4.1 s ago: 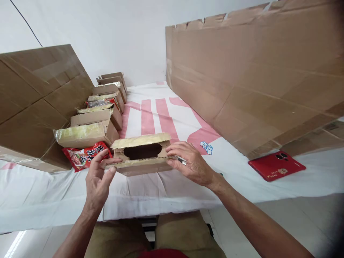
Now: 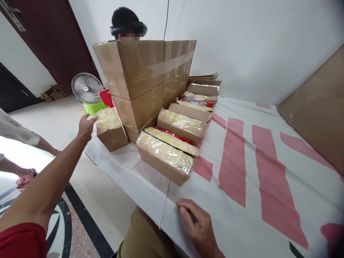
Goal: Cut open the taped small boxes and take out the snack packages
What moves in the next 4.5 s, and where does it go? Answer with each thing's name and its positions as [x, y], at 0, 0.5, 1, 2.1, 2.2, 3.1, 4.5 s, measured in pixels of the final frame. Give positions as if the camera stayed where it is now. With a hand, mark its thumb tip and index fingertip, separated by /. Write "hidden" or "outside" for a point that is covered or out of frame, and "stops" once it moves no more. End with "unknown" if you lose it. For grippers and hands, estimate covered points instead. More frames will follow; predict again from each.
small taped cardboard box: [111, 128] [103, 144] [94, 164] [242, 218] [246, 227] [273, 249] [268, 247]
green utility knife: [297, 252] [297, 252] [297, 252] [297, 252] [297, 252] outside outside
right hand: [181, 207]/[176, 208] [116, 165]/[120, 146] [111, 201]/[121, 169] outside outside outside outside

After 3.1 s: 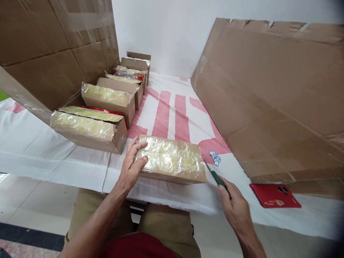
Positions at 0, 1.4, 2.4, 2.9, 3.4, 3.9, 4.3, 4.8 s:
small taped cardboard box: [170, 160] [168, 160] [168, 163] [171, 166] [169, 173] [171, 172] [172, 167] [170, 168]
green utility knife: [218, 180] [182, 156] [257, 168] [211, 183] [218, 196] stops
left hand: [144, 157]/[146, 145] [143, 160]/[146, 143] [143, 157]/[145, 144] [143, 168]/[136, 155] [138, 171]/[133, 174] [145, 175]/[155, 175] [142, 183]/[159, 182] [148, 170]/[152, 159]
right hand: [220, 184]/[216, 177] [184, 150]/[193, 157] [261, 174]/[244, 169] [209, 181]/[205, 174] [215, 203]/[200, 198] [198, 194]/[186, 180] [182, 155]/[178, 140] [183, 157]/[176, 147]

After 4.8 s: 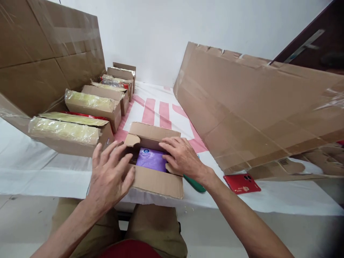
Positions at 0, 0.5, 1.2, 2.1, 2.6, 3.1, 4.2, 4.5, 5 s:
small taped cardboard box: [152, 163] [153, 162] [152, 163] [152, 155] stops
purple soft package: [152, 160] [145, 158] [149, 164] [118, 158] [97, 174] hidden [65, 157] [67, 157] [74, 148]
left hand: [132, 166]/[136, 156] [130, 168]/[127, 155] [130, 166]/[128, 156] [104, 165]/[86, 135] [91, 177]/[85, 148] outside/[15, 91] [61, 168]/[57, 166] [68, 164]/[60, 157] [76, 153]/[73, 145]
right hand: [164, 154]/[158, 146] [154, 159]/[155, 163] [140, 155]/[139, 158] [142, 152]/[131, 128] [127, 181]/[149, 128] [59, 113]/[137, 37] [90, 173]/[90, 158] [87, 171]/[95, 153] [86, 159]/[96, 146]

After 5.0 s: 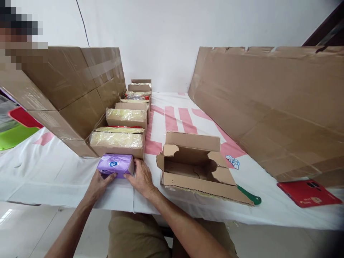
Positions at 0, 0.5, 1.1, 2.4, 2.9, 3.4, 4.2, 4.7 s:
small taped cardboard box: [195, 167] [195, 167] [195, 167] [199, 165] [109, 182] [104, 169] [107, 160] [107, 161]
purple soft package: [116, 166] [120, 149] [131, 148] stops
left hand: [117, 171]/[111, 162] [121, 153]/[116, 146] [123, 183]/[115, 168] [167, 177]/[157, 162] [72, 208]/[68, 210] [80, 192]/[75, 183] [121, 185]/[102, 179] [114, 189]/[99, 184]
right hand: [125, 175]/[131, 162] [128, 156]/[133, 148] [145, 247]/[138, 236] [233, 183]/[225, 165] [143, 211]/[151, 170] [135, 195]/[137, 171] [136, 195]/[132, 173] [139, 189]/[134, 182]

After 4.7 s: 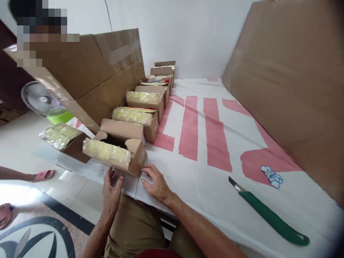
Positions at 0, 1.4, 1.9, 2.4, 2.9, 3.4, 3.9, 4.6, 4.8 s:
small taped cardboard box: [116, 148] [116, 148] [116, 148] [116, 148] [116, 148] [119, 148] [136, 126] [136, 119] [136, 119]
small taped cardboard box: [66, 141] [54, 146] [8, 219] outside [203, 185] [202, 181] stops
left hand: [121, 174]/[111, 167] [39, 143]/[38, 147] unknown
right hand: [143, 180]/[139, 172] [69, 174]/[83, 151] [70, 254]/[88, 201] outside/[203, 246] [223, 200]/[232, 185] [215, 199]/[223, 186] stops

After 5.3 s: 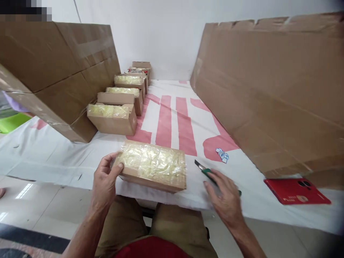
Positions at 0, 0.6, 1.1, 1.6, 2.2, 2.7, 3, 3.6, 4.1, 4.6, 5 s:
small taped cardboard box: [152, 166] [151, 164] [148, 164] [144, 165] [146, 164] [144, 164] [152, 166] [156, 165] [155, 166] [157, 168] [152, 173]
green utility knife: [211, 174] [229, 172] [155, 149] [147, 150] [151, 151] [157, 152] [154, 155] [179, 162] [220, 156] [204, 174] [199, 179]
left hand: [121, 162]/[117, 154] [119, 153]/[117, 158] [118, 152]/[119, 157] [117, 154]/[118, 157] [117, 155]/[117, 158] [118, 156]/[113, 148] [134, 158]/[141, 146] [135, 160]/[144, 149] [137, 158]/[144, 149] [142, 171]/[148, 158] [123, 186]/[132, 182]
right hand: [205, 183]/[203, 175] [225, 171]/[221, 170] [151, 148]/[151, 152] [145, 150]/[148, 154] [151, 149]/[160, 155] [173, 150]/[174, 157] [173, 153]/[172, 160] [199, 159]/[199, 171] [225, 159]/[223, 163] [203, 176]/[198, 168] [184, 172]/[174, 159]

